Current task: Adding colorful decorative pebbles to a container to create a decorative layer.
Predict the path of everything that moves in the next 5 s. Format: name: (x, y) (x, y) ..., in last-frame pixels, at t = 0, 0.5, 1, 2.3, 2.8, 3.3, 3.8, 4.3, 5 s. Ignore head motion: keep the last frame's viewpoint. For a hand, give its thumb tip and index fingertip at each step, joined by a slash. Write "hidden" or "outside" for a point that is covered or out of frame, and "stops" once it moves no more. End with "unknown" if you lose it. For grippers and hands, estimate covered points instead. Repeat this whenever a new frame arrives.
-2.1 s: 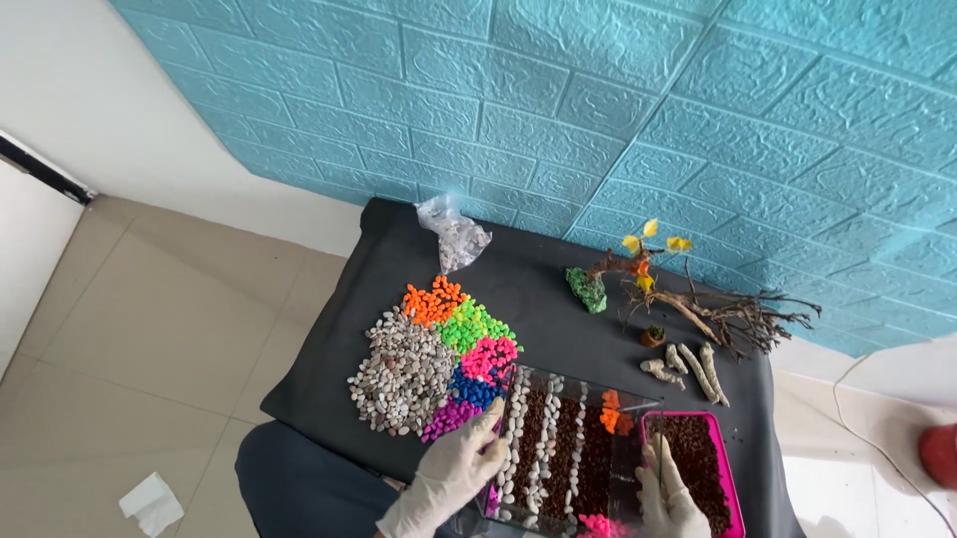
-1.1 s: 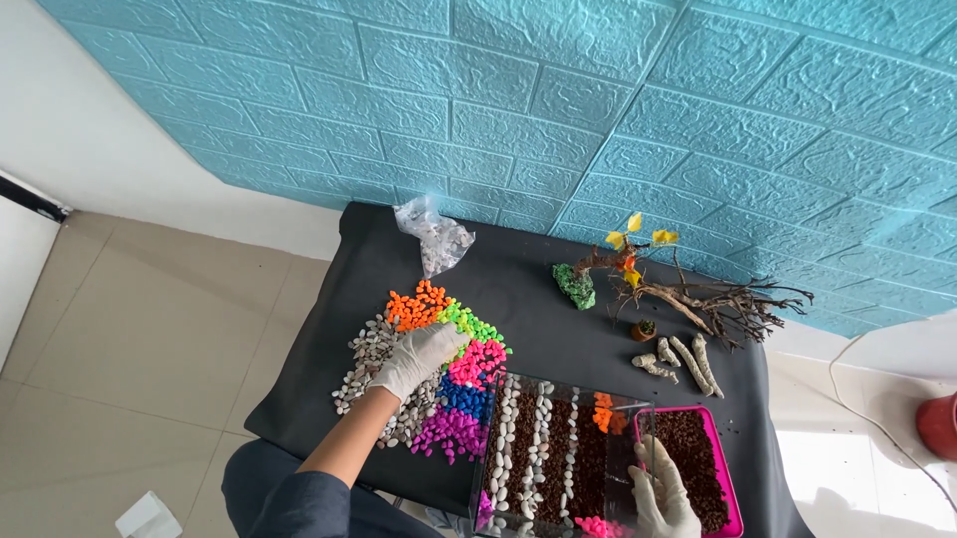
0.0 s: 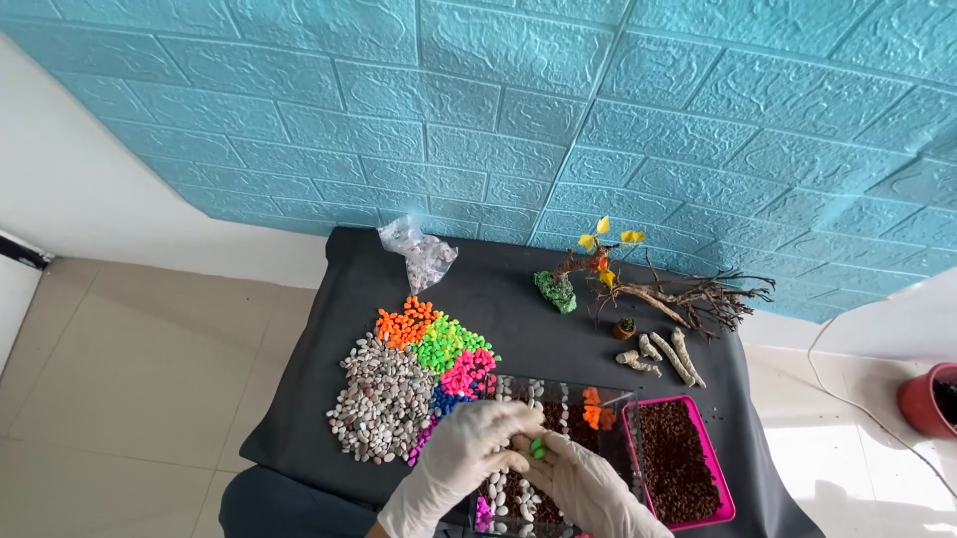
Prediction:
left hand: (529, 464)/(537, 422) (457, 436)/(452, 407) (459, 434)/(459, 410) (460, 432)/(460, 411) (460, 432)/(460, 410) (460, 430)/(461, 411) (428, 362)/(439, 345) (439, 358)/(436, 353) (470, 411)/(475, 396)
right hand: (554, 436)/(526, 432) (510, 414)/(502, 406) (486, 402)/(480, 411) (495, 398)/(493, 410) (499, 408)/(490, 391) (498, 405)/(489, 394) (553, 486)/(543, 475) (545, 483)/(536, 473) (531, 463)/(527, 432)

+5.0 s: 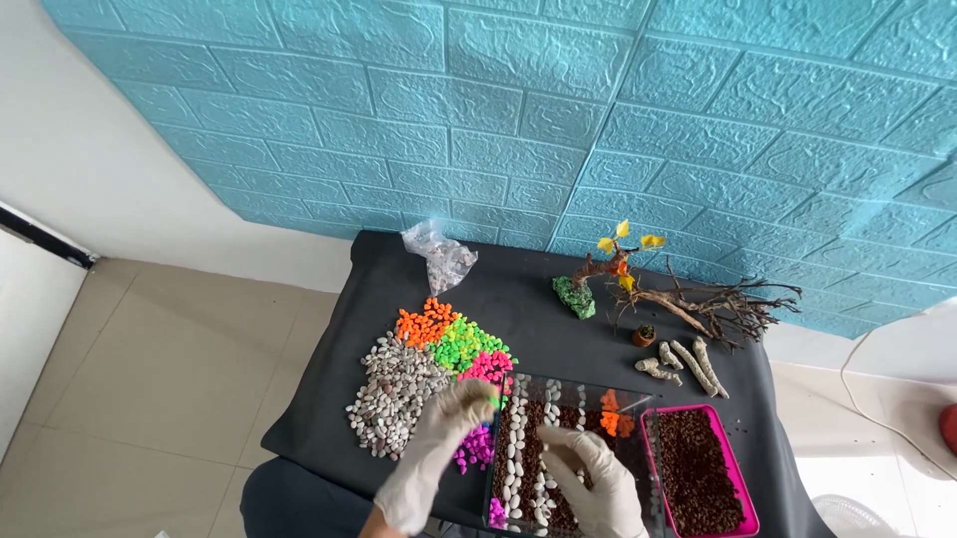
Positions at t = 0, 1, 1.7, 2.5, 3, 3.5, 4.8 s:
neon green pebble: (495, 400) (559, 464) (519, 410) (513, 406) (513, 406) hidden hidden
left hand: (487, 409)/(493, 395) (539, 473)/(529, 455) (468, 434)/(472, 408) (468, 432)/(472, 407) (468, 431)/(472, 406) (470, 429)/(473, 406) (468, 365)/(463, 359)
right hand: (546, 465)/(543, 434) (572, 481)/(565, 456) (525, 407)/(520, 403) (516, 412)/(515, 402) (509, 415)/(517, 402) (512, 417)/(510, 398) (564, 477)/(557, 466)

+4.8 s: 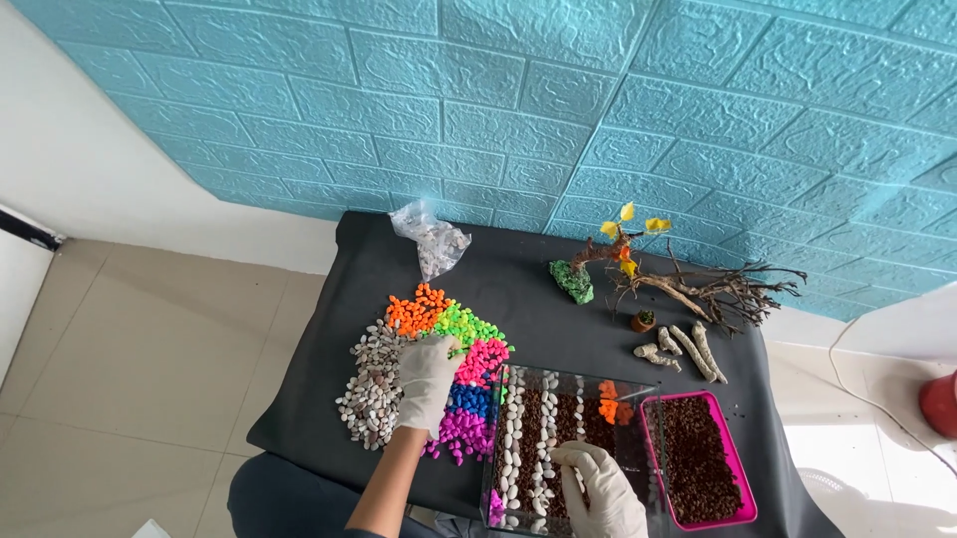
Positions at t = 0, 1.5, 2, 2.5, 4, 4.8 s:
neon green pebble: (453, 353) (543, 420) (501, 396) hidden hidden hidden
left hand: (460, 354)/(454, 349) (457, 399)/(461, 378) (464, 413)/(467, 392) (465, 413)/(467, 390) (461, 408)/(465, 385) (464, 337)/(458, 339)
right hand: (566, 475)/(558, 463) (546, 437)/(540, 417) (506, 400)/(504, 392) (504, 395)/(499, 387) (510, 409)/(505, 394) (569, 487)/(561, 469)

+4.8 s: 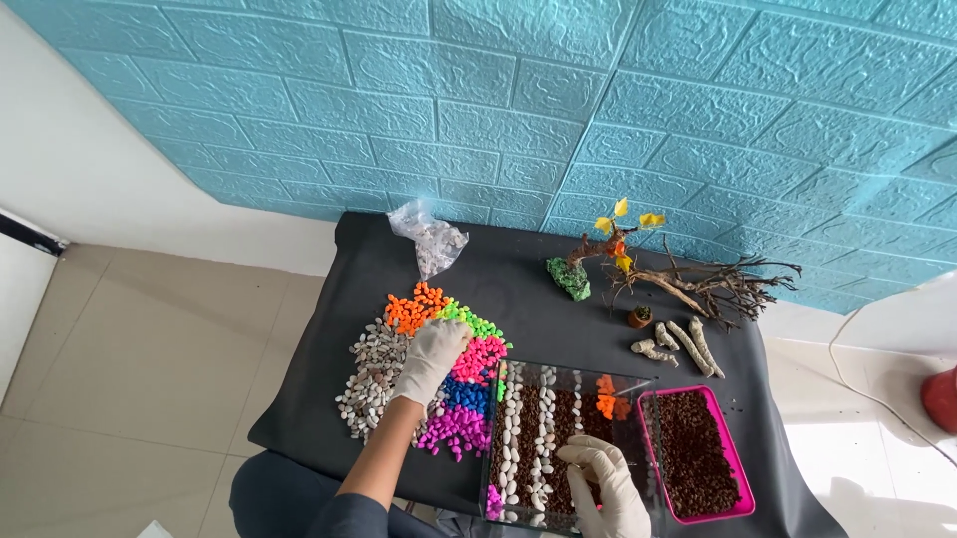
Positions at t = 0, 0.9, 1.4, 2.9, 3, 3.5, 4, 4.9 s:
neon green pebble: hidden hidden (502, 381) (538, 407) (532, 414) (507, 387) hidden hidden
left hand: (465, 335)/(460, 337) (432, 333)/(433, 335) (501, 390)/(500, 379) (477, 402)/(477, 382) (462, 398)/(457, 373) (462, 400)/(464, 376) stops
right hand: (570, 481)/(562, 462) (573, 479)/(561, 466) (555, 447)/(553, 423) (546, 423)/(542, 401) (538, 429)/(532, 413) (515, 393)/(511, 390) stops

